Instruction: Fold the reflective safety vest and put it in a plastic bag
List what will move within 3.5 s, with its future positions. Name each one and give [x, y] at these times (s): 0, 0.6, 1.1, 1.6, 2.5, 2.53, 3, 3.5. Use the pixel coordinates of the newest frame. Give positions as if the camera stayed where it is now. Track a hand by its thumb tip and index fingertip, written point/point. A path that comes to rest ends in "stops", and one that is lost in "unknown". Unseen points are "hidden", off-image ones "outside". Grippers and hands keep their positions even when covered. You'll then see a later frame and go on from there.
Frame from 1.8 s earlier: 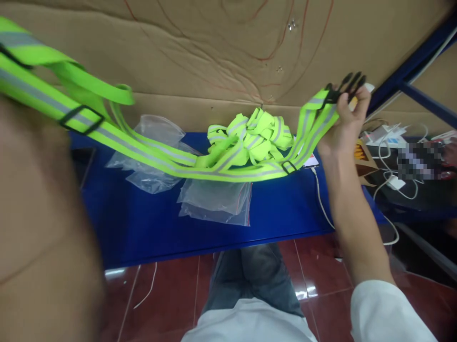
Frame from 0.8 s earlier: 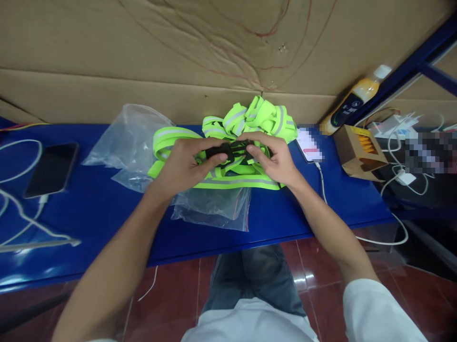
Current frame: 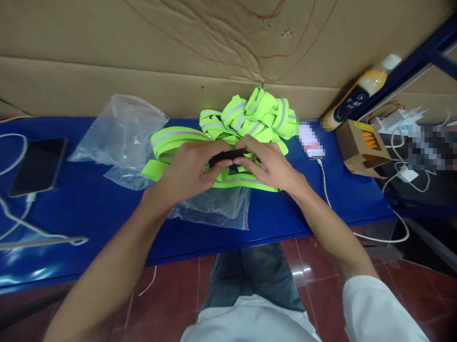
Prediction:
neon reflective safety vest: [223, 167] [234, 162] [230, 154] [231, 156] [224, 153] [224, 153] [215, 134] [221, 152]
left hand: [232, 161]/[232, 161] [226, 140]/[245, 137] [234, 129]/[233, 109] [220, 135]/[234, 117] [225, 146]/[222, 136] [224, 145]/[221, 137] [205, 112]/[200, 104] [220, 143]/[219, 128]
right hand: [235, 160]/[234, 156] [247, 152]/[236, 128] [242, 125]/[238, 124] [250, 132]/[246, 144] [241, 127]/[241, 119] [241, 127]/[240, 118] [253, 147]/[251, 114] [247, 136]/[240, 125]

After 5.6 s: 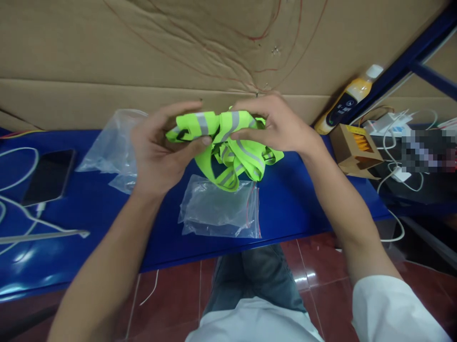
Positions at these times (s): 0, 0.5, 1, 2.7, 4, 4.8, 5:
neon reflective safety vest: [225, 143] [208, 111] [239, 83] [224, 137] [220, 141] [217, 156] [218, 152]
left hand: [220, 151]/[200, 110] [228, 157]/[210, 120] unknown
right hand: [227, 136]/[228, 132] [225, 116]/[218, 95] [258, 87]/[260, 66] [229, 143]/[226, 117] [231, 153]/[226, 133] [226, 179]/[217, 137] [229, 167]/[225, 125]

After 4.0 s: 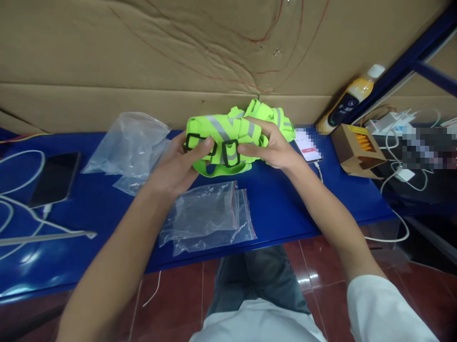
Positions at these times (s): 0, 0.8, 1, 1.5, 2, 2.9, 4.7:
neon reflective safety vest: [223, 143] [221, 157] [221, 153] [229, 158] [229, 154] [225, 154] [237, 140]
right hand: [234, 154]/[228, 134] [229, 179]/[220, 139] [232, 168]/[228, 126] [236, 142]/[243, 138] [242, 134]/[262, 151] [240, 156]/[222, 140] [237, 152]/[237, 142]

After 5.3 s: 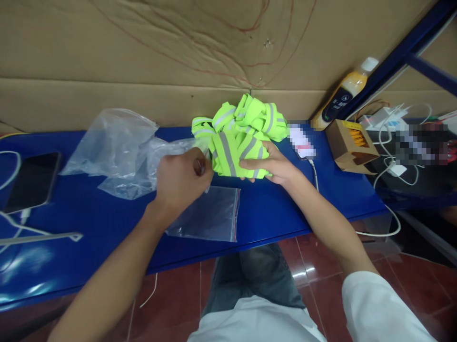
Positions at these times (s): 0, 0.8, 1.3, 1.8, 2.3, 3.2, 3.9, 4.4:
neon reflective safety vest: [237, 154] [231, 159] [234, 154] [227, 156] [228, 156] [219, 165] stops
clear zip plastic bag: [171, 158] [174, 138] [180, 143] [180, 143] [186, 134] [197, 170] [207, 169] [208, 171]
left hand: [208, 167]/[204, 173] [212, 157]/[208, 161] [222, 166]/[219, 170] [213, 159]/[210, 166] [217, 165]/[217, 172] [219, 177]/[214, 159] [219, 178]/[218, 153] [226, 180]/[219, 152]
right hand: [238, 169]/[238, 158] [231, 173]/[228, 156] [228, 164]/[231, 144] [231, 168]/[227, 146] [235, 165]/[227, 143] [236, 169]/[216, 157] [236, 167]/[220, 153] [231, 176]/[220, 153]

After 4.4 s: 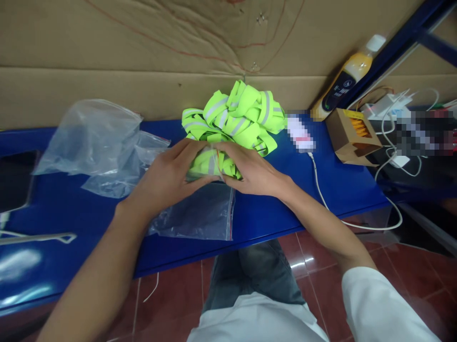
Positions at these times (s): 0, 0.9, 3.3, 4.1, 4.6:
neon reflective safety vest: [213, 162] [208, 156] [208, 177] [216, 178] [217, 177]
clear zip plastic bag: [196, 167] [188, 163] [206, 173] [214, 173] [215, 172]
left hand: [220, 177]/[210, 146] [213, 168]/[200, 140] [195, 144]/[188, 154] [211, 156]/[210, 161] [203, 148]/[203, 147]
right hand: [225, 173]/[211, 147] [224, 168]/[209, 144] [208, 157]/[203, 154] [218, 150]/[216, 160] [223, 144]/[215, 150]

